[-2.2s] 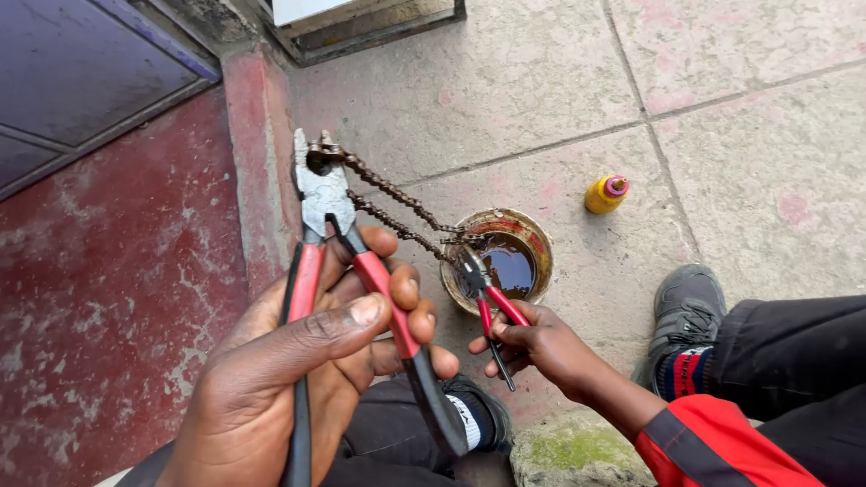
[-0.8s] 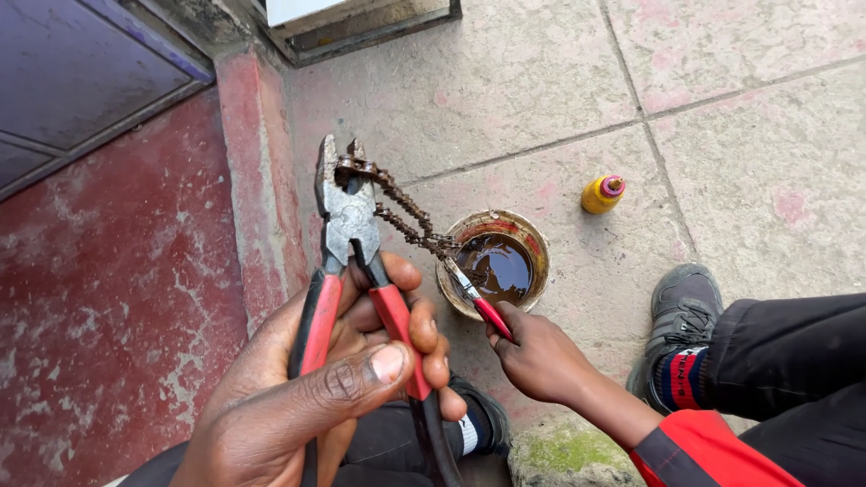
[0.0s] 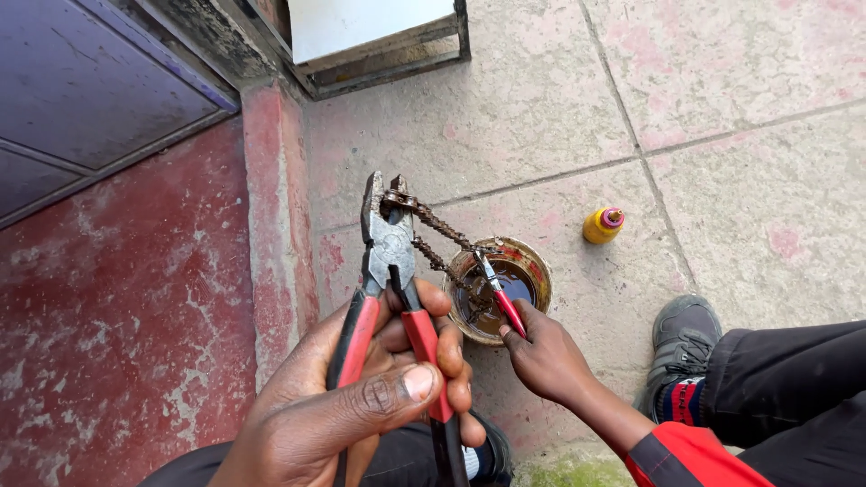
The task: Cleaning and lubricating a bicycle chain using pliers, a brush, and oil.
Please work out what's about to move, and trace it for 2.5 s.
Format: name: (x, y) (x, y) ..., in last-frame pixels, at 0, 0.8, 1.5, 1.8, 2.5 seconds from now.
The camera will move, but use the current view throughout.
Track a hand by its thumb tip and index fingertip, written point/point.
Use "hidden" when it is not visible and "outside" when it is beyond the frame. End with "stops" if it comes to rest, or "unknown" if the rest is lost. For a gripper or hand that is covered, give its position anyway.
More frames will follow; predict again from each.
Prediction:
large pliers with black and red handles: (391, 314) (407, 326) (436, 339) (422, 327) (443, 328)
small red-handled pliers: (503, 300) (508, 297) (516, 303) (504, 303) (673, 326)
oily bicycle chain: (444, 246) (457, 246) (478, 262) (468, 258) (482, 286)
left hand: (425, 375)/(452, 302) (442, 395)/(468, 321) (473, 419)/(490, 352) (464, 402)/(478, 342) (448, 399)/(468, 359)
right hand: (504, 328)/(509, 327) (505, 317)/(501, 317) (504, 314)/(506, 317) (496, 323)/(511, 334) (713, 367)/(729, 362)

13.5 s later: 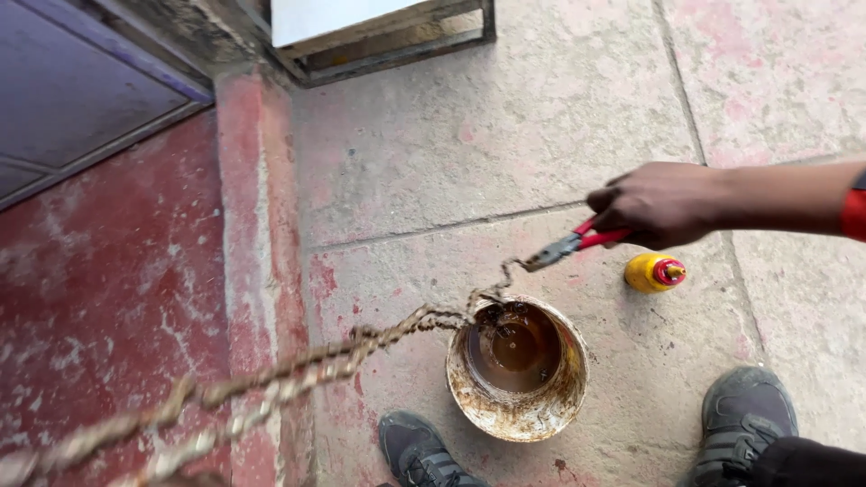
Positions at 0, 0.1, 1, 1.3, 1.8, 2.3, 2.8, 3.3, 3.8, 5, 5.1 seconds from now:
small red-handled pliers: (589, 238) (613, 252) outside outside outside outside outside outside outside outside outside
oily bicycle chain: (365, 342) (345, 331) outside outside outside outside outside outside outside outside (413, 485)
right hand: (601, 244)/(611, 240) (626, 265)/(639, 259) outside outside outside outside outside outside outside outside outside

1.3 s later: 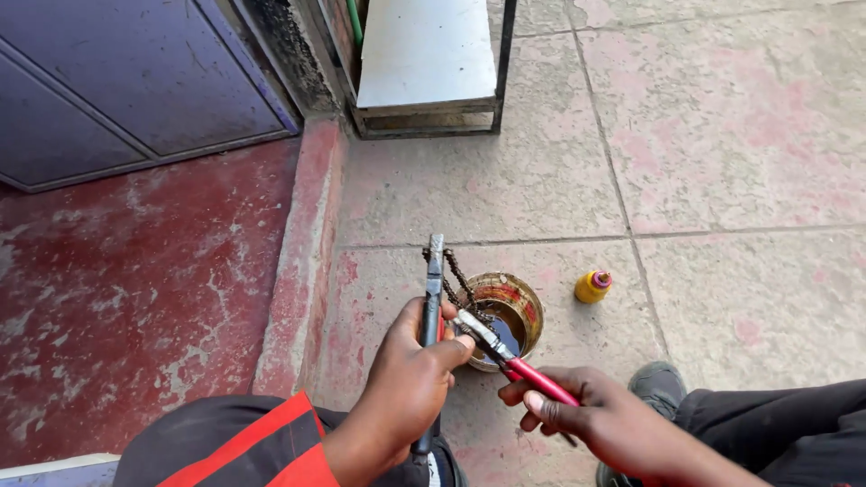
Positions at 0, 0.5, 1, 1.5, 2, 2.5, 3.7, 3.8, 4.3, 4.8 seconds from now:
large pliers with black and red handles: (432, 322) (457, 342) (473, 342) (464, 343) (475, 343) (470, 343) (477, 347) (478, 349) (478, 344) (499, 349)
small red-handled pliers: (518, 369) (514, 348) (533, 345) (537, 346) (536, 339) (526, 348) (526, 348) (527, 350) (548, 341) (545, 342)
oily bicycle chain: (463, 287) (467, 289) (486, 288) (486, 288) (484, 289) (472, 288) (471, 294) (470, 296) (476, 298) (488, 301)
left hand: (467, 342)/(457, 321) (484, 360)/(480, 336) (507, 354)/(495, 335) (499, 359)/(489, 338) (493, 365)/(482, 337) (495, 357)/(485, 344) (499, 368)/(496, 344) (498, 370)/(496, 346) (492, 362)/(479, 342) (517, 368)/(507, 349)
right hand: (527, 396)/(502, 396) (520, 384)/(481, 375) (554, 388)/(512, 394) (562, 368)/(518, 388) (551, 371)/(508, 376) (524, 386)/(506, 391) (524, 388)/(510, 397) (523, 386)/(517, 402) (541, 373)/(556, 384) (536, 372)/(539, 383)

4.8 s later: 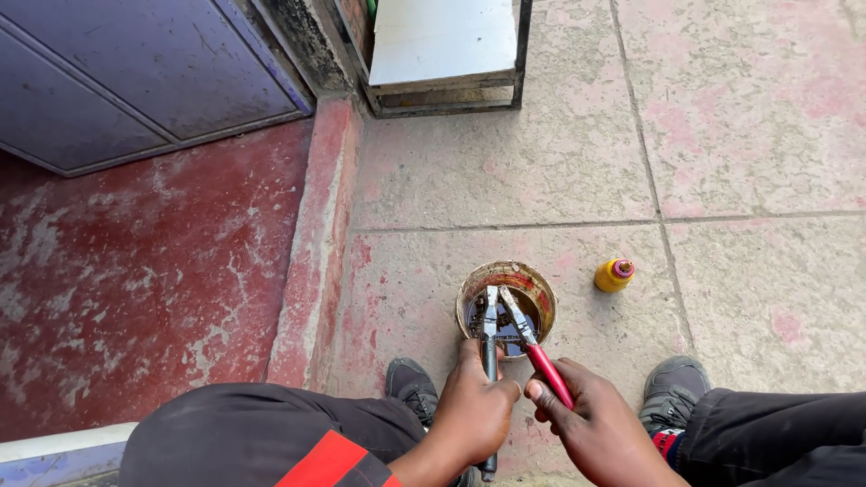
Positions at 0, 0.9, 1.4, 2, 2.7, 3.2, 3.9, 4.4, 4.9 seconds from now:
large pliers with black and red handles: (490, 360) (483, 362) (490, 384) (485, 392) (483, 392) (487, 404) stops
small red-handled pliers: (537, 354) (525, 362) (532, 381) (528, 387) (522, 389) (526, 400) stops
oily bicycle chain: (480, 310) (476, 311) (475, 331) (476, 338) (474, 338) (478, 346) stops
left hand: (506, 381)/(498, 359) (512, 387)/(497, 362) (524, 411)/(502, 389) (519, 419)/(498, 393) (514, 422)/(496, 393) (516, 435)/(499, 402) stops
right hand: (526, 386)/(530, 396) (520, 409)/(512, 365) (534, 433)/(526, 420) (520, 427)/(517, 419) (514, 437)/(516, 435) (513, 442)/(507, 428) (509, 453)/(507, 438) stops

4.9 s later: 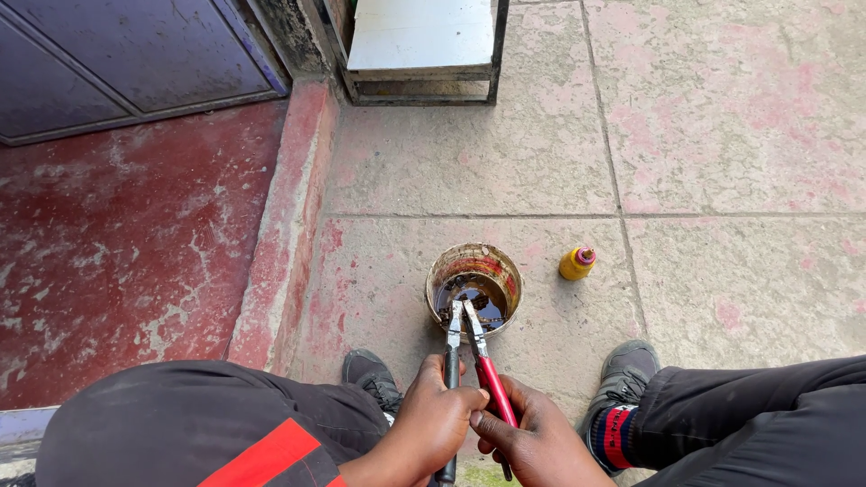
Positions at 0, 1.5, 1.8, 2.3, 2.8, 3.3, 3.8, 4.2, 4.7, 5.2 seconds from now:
right hand: (470, 416)/(467, 407) (469, 418)/(466, 408) (468, 419)/(470, 411) (468, 417)/(470, 415) (466, 418)/(469, 415) (466, 419)/(468, 415) (465, 419)/(468, 418) (466, 419)/(470, 419) (465, 418)/(468, 416) (476, 408)/(464, 384)

